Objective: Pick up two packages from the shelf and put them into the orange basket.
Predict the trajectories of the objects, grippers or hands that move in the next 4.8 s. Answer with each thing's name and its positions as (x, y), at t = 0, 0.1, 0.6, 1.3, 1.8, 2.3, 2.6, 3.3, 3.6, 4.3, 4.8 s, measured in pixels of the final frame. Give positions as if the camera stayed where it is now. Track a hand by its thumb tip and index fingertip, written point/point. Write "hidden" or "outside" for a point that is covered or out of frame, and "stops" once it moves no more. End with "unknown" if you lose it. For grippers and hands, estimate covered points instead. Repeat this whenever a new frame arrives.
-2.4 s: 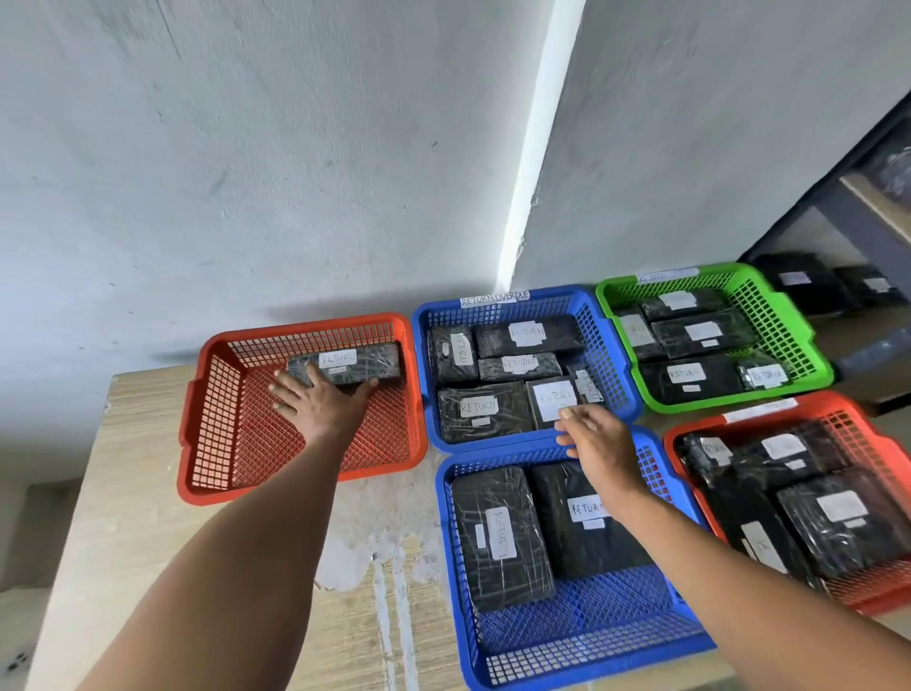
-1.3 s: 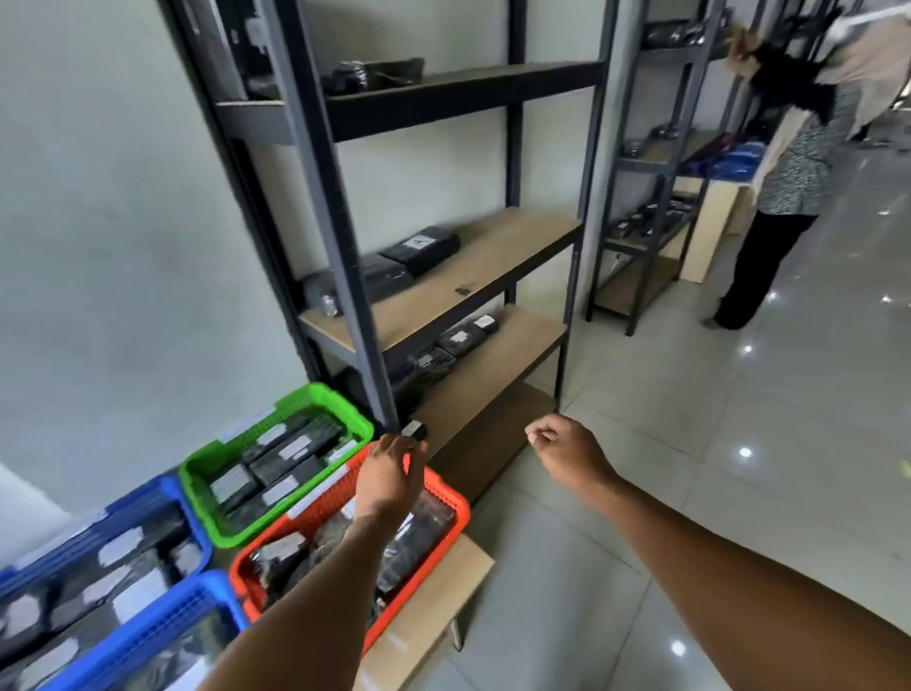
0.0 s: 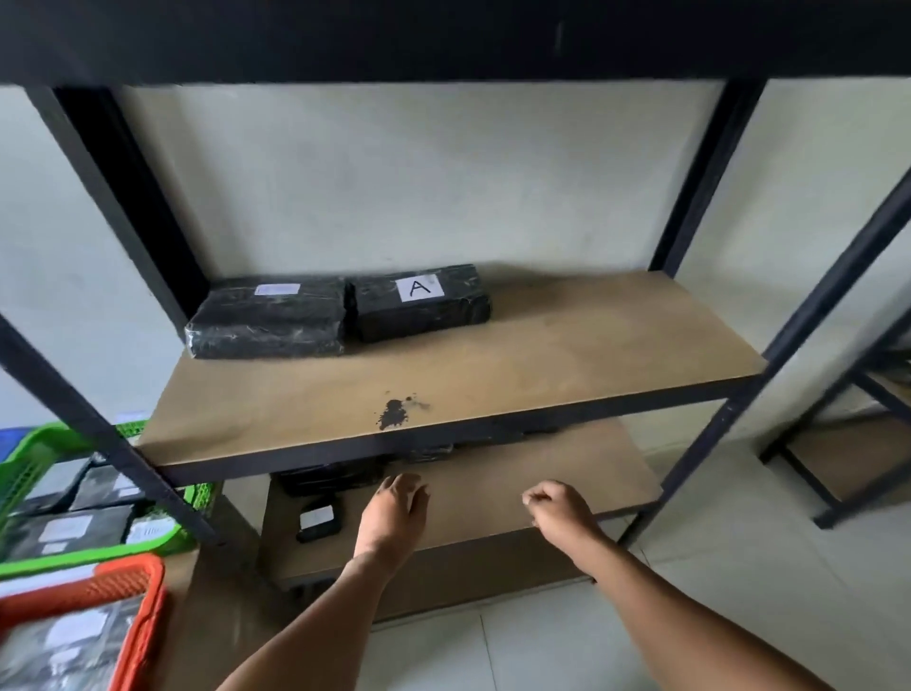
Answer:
flat black package with faint white label: (487, 442) (487, 442) (487, 442) (487, 442) (487, 442) (487, 442) (487, 442) (490, 433) (501, 427) (493, 435) (515, 455)
left hand: (426, 492)/(423, 483) (430, 486)/(428, 478) (426, 473)/(419, 468) (399, 475)/(393, 473) (392, 467)/(404, 461) (392, 469)/(401, 461) (383, 467)/(391, 459) (383, 469)/(390, 460) (380, 467)/(388, 459) (382, 467)/(390, 458) (375, 486)/(398, 489)
right hand: (527, 506)/(523, 513) (528, 489)/(525, 496) (464, 456)/(466, 466) (448, 465)/(458, 457) (457, 471)/(462, 470) (459, 471)/(464, 473) (515, 437)/(534, 442) (507, 447)/(520, 445) (521, 451)/(525, 442) (516, 453)/(524, 447) (549, 473)/(547, 474)

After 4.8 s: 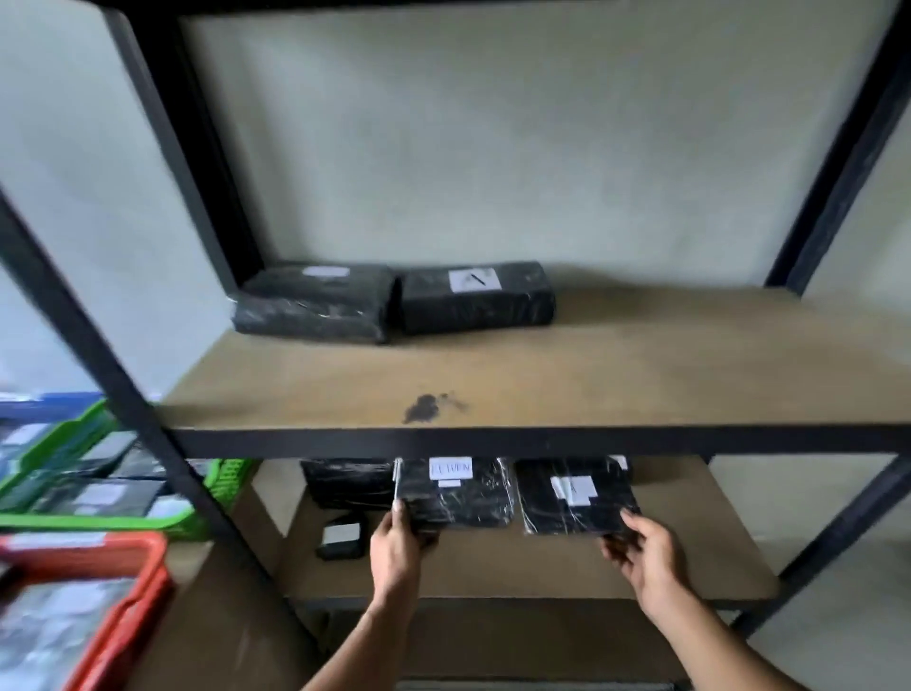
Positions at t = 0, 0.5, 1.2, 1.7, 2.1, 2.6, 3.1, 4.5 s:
flat black package with blue RETURN label: (454, 489) (157, 611) outside outside outside outside outside outside
flat black package with faint white label: (575, 494) (367, 561) outside outside outside outside outside outside
left hand: (401, 501)/(426, 511) outside/(48, 618) outside outside outside outside outside outside
right hand: (618, 525)/(615, 526) (447, 519)/(428, 574) outside outside outside outside outside outside

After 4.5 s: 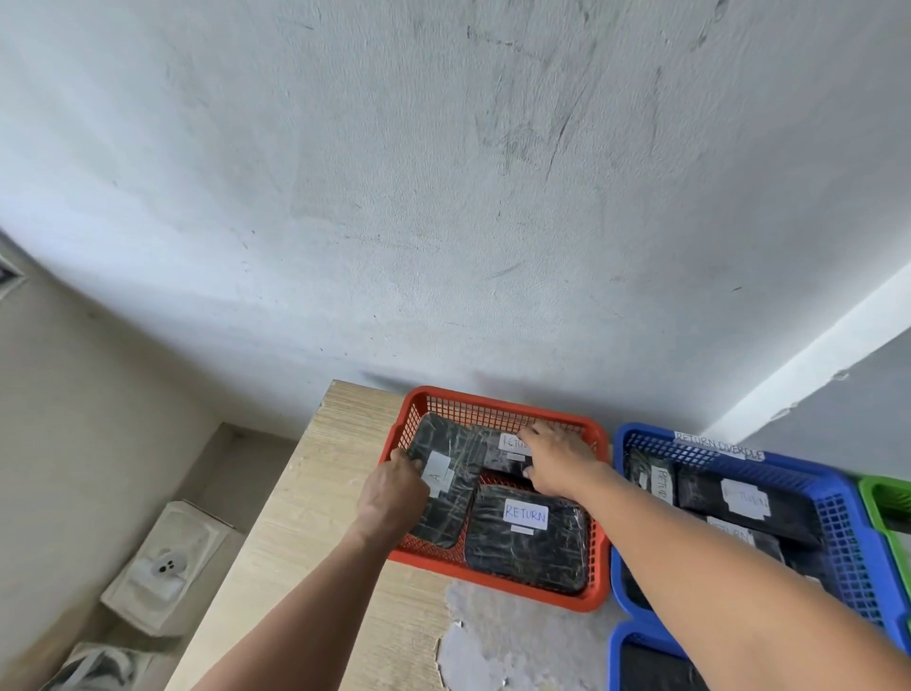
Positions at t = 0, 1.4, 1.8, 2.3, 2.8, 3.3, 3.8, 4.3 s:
flat black package with faint white label: (440, 477) (442, 498) stops
long narrow black package with RETURN label: (521, 452) (533, 451) (532, 450) (529, 462) (530, 470) stops
left hand: (414, 462)/(410, 470) (465, 531)/(458, 428) (465, 530)/(452, 426) (466, 535)/(449, 430) (466, 536)/(450, 431) (467, 537)/(447, 431) (523, 496)/(503, 424) (856, 599)/(798, 507)
right hand: (532, 473)/(523, 429) (554, 477)/(546, 430) (550, 477)/(544, 429) (542, 499)/(532, 436) (534, 510)/(528, 442) (526, 500)/(550, 433) (665, 491)/(660, 458) outside

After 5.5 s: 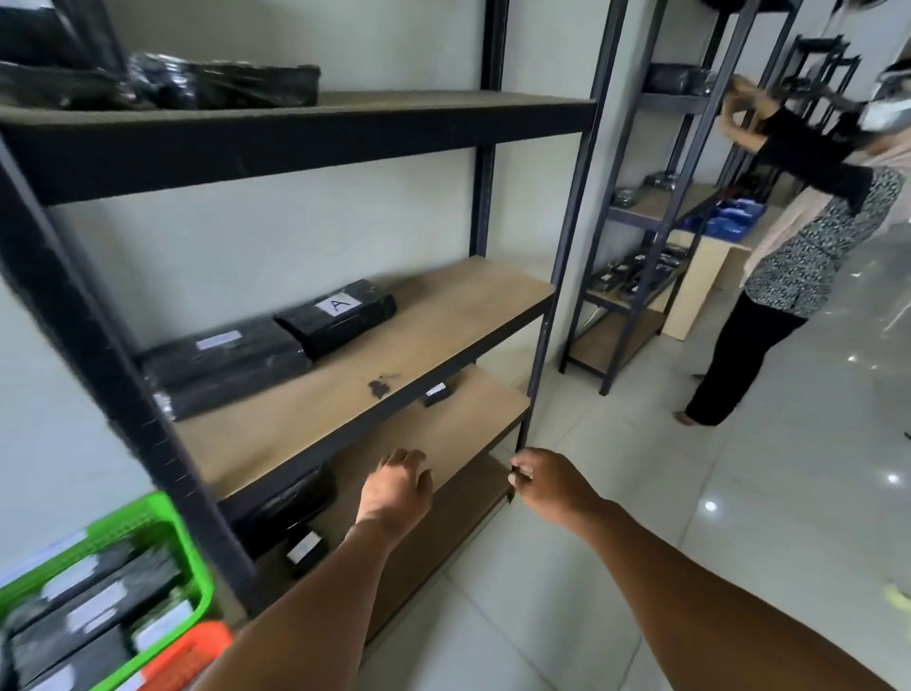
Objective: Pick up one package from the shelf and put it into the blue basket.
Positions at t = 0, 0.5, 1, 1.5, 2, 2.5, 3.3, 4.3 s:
small black box with red-lettered label: (436, 392) (436, 392) (436, 392) (438, 392) (449, 401) (434, 395) (439, 395) (419, 465)
left hand: (428, 471)/(426, 458) (455, 409)/(439, 400) (447, 396)/(434, 397) (437, 401)/(420, 394) (437, 400)/(437, 405) (429, 406)/(420, 403) (429, 402)/(427, 407) (402, 505)/(382, 514)
right hand: (514, 475)/(512, 462) (515, 410)/(512, 401) (473, 390)/(471, 386) (445, 396)/(445, 390) (456, 394)/(448, 386) (450, 395)/(446, 387) (451, 395)/(446, 388) (427, 447)/(424, 451)

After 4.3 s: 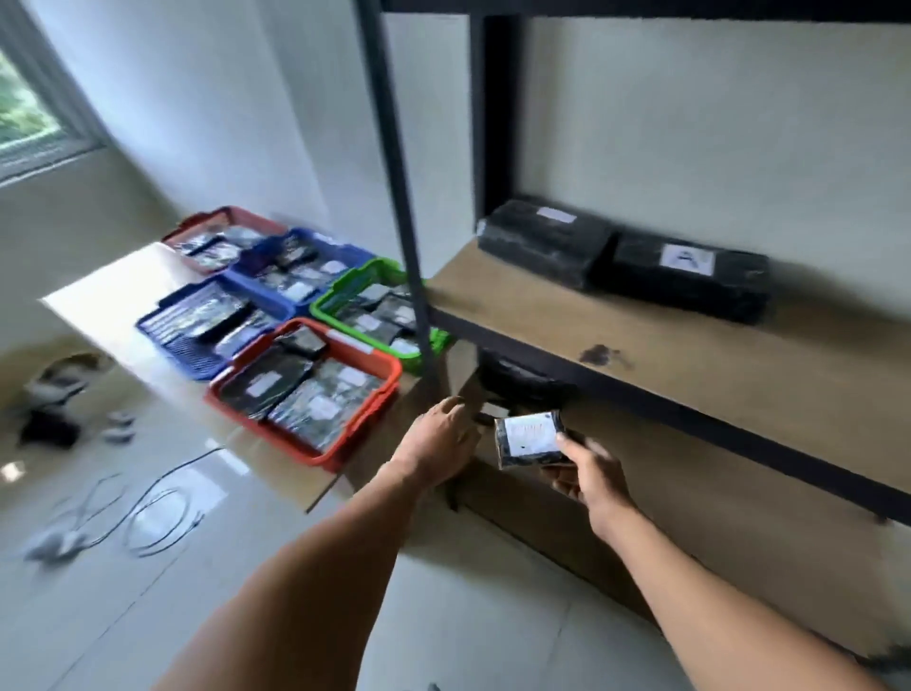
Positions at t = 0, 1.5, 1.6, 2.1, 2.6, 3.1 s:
small black box with red-lettered label: (530, 439) (199, 285) (198, 292) (181, 331) (191, 351) (197, 356)
left hand: (474, 434)/(470, 425) (143, 271)/(150, 274) (152, 271)/(159, 274) (179, 296)/(190, 297) (189, 305)/(197, 310) (160, 338)/(162, 344)
right hand: (555, 440)/(553, 440) (212, 297)/(219, 290) (210, 306)/(220, 296) (193, 346)/(200, 333) (202, 345)/(219, 351) (210, 353)/(218, 351)

